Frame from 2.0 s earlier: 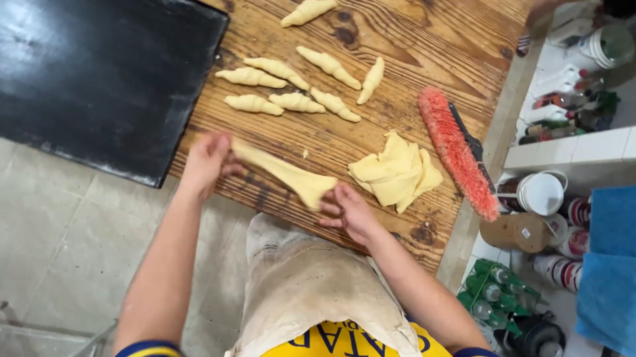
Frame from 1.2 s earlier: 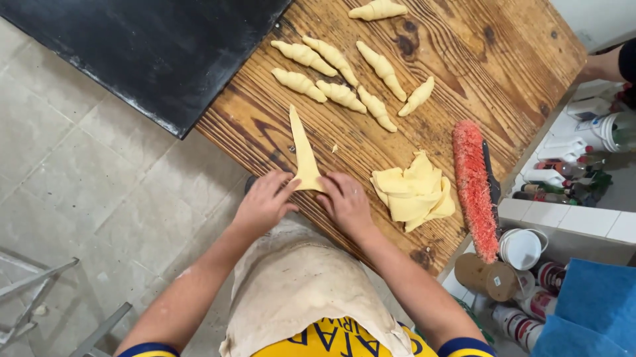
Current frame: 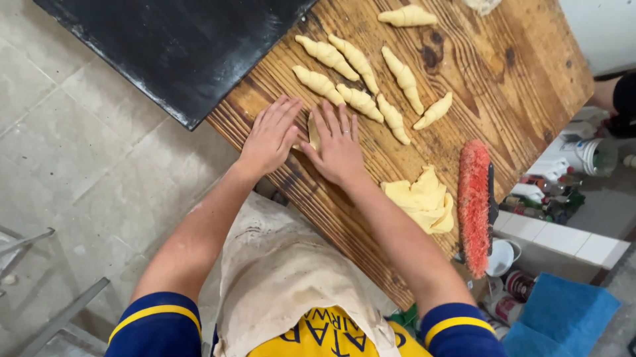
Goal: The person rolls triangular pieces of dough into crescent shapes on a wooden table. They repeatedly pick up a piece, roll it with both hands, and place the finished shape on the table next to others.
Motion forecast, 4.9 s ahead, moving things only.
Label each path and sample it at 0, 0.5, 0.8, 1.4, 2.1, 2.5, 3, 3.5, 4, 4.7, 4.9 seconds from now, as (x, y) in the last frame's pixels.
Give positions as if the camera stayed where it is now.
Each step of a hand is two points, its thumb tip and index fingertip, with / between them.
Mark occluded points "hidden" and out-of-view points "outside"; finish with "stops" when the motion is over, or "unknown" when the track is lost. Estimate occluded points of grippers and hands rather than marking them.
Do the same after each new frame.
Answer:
croissant dough piece: (312, 139) (319, 165) (301, 139) (300, 143) (318, 102) stops
croissant dough piece: hidden hidden hidden hidden (413, 197) (413, 197) (410, 207) (409, 211) (429, 237) (405, 229) (399, 231)
left hand: (296, 130)/(301, 105) (309, 145)/(318, 122) (289, 120)/(300, 97) (289, 123)/(301, 92) (292, 121)/(301, 101) (314, 151)/(323, 131) (405, 192)/(406, 174) (388, 216)/(396, 198) (410, 250)/(422, 218) (378, 220)/(372, 206) (361, 224)/(367, 210)
right hand: (300, 145)/(312, 108) (301, 194)/(309, 161) (301, 142)/(312, 110) (288, 136)/(305, 100) (465, 222)/(482, 215) (400, 208)/(422, 183) (419, 206)/(431, 187) (422, 222)/(430, 205) (422, 239)/(399, 237) (436, 225)/(425, 220) (435, 224)/(430, 216)

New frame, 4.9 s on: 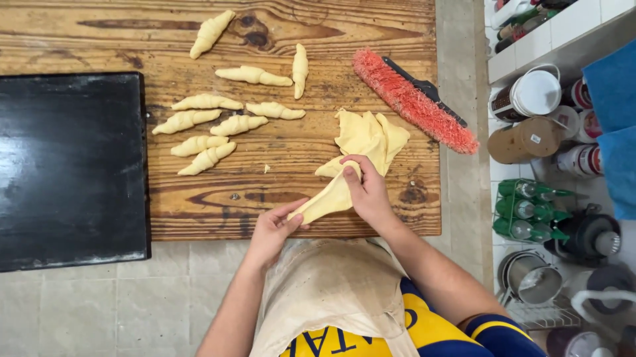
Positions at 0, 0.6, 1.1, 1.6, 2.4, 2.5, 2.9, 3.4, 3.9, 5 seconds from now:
croissant dough piece: (330, 196) (316, 194) (333, 202) (332, 201) (320, 215) (318, 215) (248, 194) (241, 193) (243, 200) (231, 193)
left hand: (303, 215)/(303, 199) (329, 239)/(316, 193) (324, 206)/(323, 214) (301, 219)/(308, 218) (265, 232)/(269, 230) (260, 233)/(263, 233) (186, 168)/(183, 163) (260, 220)/(259, 211) (279, 247)/(266, 225) (236, 200)/(219, 178)
right hand: (348, 166)/(343, 162) (307, 199)/(305, 171) (325, 190)/(325, 170) (344, 179)/(349, 157) (354, 190)/(353, 173) (350, 191)/(348, 176) (303, 211)/(302, 195) (272, 210)/(268, 206) (281, 242)/(263, 221) (248, 210)/(230, 189)

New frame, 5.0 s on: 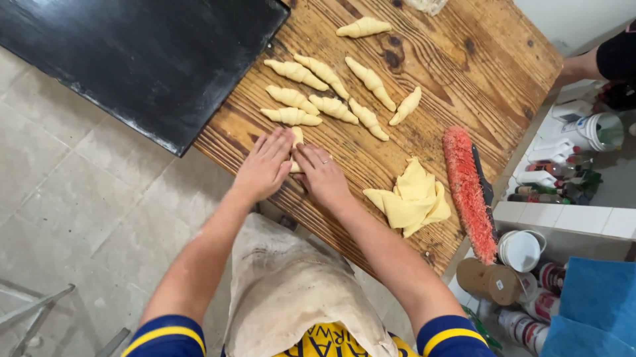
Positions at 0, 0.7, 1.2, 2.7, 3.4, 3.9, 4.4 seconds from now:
croissant dough piece: (296, 157) (295, 160) (310, 176) (316, 173) (290, 152) (338, 184) (342, 189)
left hand: (294, 165)/(294, 137) (279, 144)/(284, 121) (292, 161)/(304, 138) (294, 156)/(306, 137) (276, 137)/(277, 124) (347, 176)/(342, 170) (343, 201)/(330, 166)
right hand: (293, 180)/(295, 152) (281, 175)/(292, 140) (289, 202)/(294, 167) (311, 190)/(309, 175) (296, 155)/(298, 137) (358, 178)/(350, 166) (358, 189)/(352, 175)

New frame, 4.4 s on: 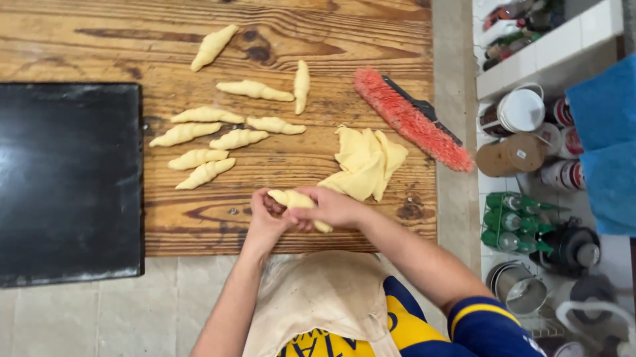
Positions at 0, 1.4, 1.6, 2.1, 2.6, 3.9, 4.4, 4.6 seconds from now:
croissant dough piece: (297, 204) (342, 71) stops
croissant dough piece: (349, 182) (318, 213) (303, 206) (283, 231) (285, 234) (314, 219) (308, 195) (304, 203)
left hand: (300, 218)/(272, 194) (326, 207)/(319, 202) (292, 219)/(293, 206) (294, 238)/(294, 231) (273, 257)/(288, 247) (249, 202)/(255, 190) (305, 237)/(307, 227) (282, 239)/(287, 236)
right hand: (290, 214)/(282, 201) (339, 216)/(335, 180) (321, 207)/(317, 198) (269, 238)/(269, 222) (284, 217)/(285, 206) (362, 224)/(360, 218) (322, 227)/(318, 223) (322, 236)/(318, 231)

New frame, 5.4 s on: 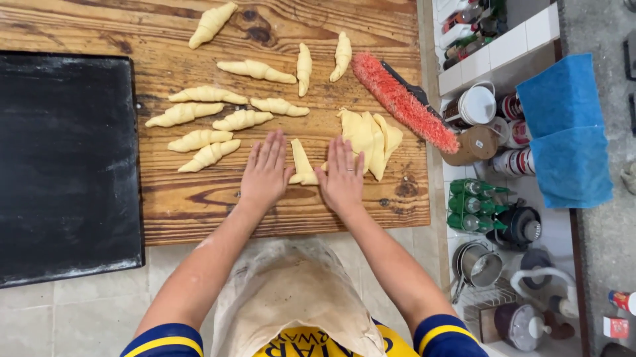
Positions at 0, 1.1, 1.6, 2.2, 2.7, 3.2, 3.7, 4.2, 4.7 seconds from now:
croissant dough piece: (304, 169) (307, 178) (307, 176) (305, 178) (306, 178) (307, 179) (301, 172) (316, 194) (301, 173)
left hand: (293, 166)/(285, 140) (306, 204)/(305, 185) (309, 200)/(306, 196) (206, 295)/(217, 274) (310, 219)/(305, 190) (299, 180)/(307, 155) (286, 163)/(290, 136) (298, 177)/(306, 156) (296, 172)/(303, 151)
right hand: (316, 167)/(331, 141) (314, 198)/(313, 184) (314, 197)/(313, 185) (313, 207)/(311, 190) (309, 201)/(318, 170) (316, 197)/(309, 191) (287, 176)/(300, 140) (309, 228)/(310, 199) (305, 183)/(301, 160)

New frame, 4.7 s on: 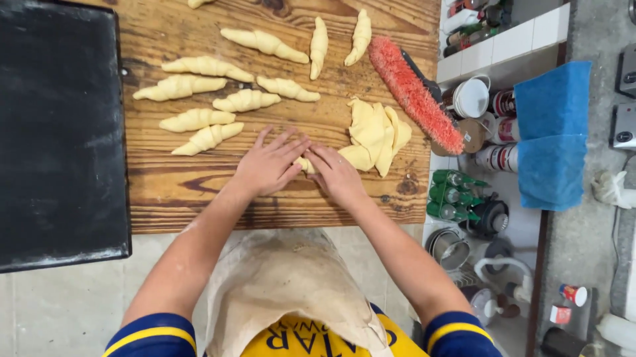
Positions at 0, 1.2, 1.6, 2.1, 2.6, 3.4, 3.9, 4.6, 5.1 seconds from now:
croissant dough piece: (304, 165) (310, 120) (309, 113) stops
croissant dough piece: hidden (365, 131) (365, 131) (366, 137) (380, 148) (366, 188) (369, 186) (297, 177) (285, 171)
left hand: (302, 166)/(310, 143) (304, 148)/(307, 118) (374, 140)/(366, 117) (378, 131)/(368, 121) (391, 156)/(387, 141) (366, 194)/(364, 193) (335, 213)/(340, 213) (234, 162)/(227, 152) (299, 202)/(293, 195)
right hand: (307, 177)/(306, 152) (417, 165)/(430, 147) (387, 140)/(397, 122) (420, 169)/(418, 151) (426, 180)/(411, 157) (421, 190)/(398, 174) (422, 164)/(412, 152) (348, 193)/(342, 176) (314, 195)/(312, 189)

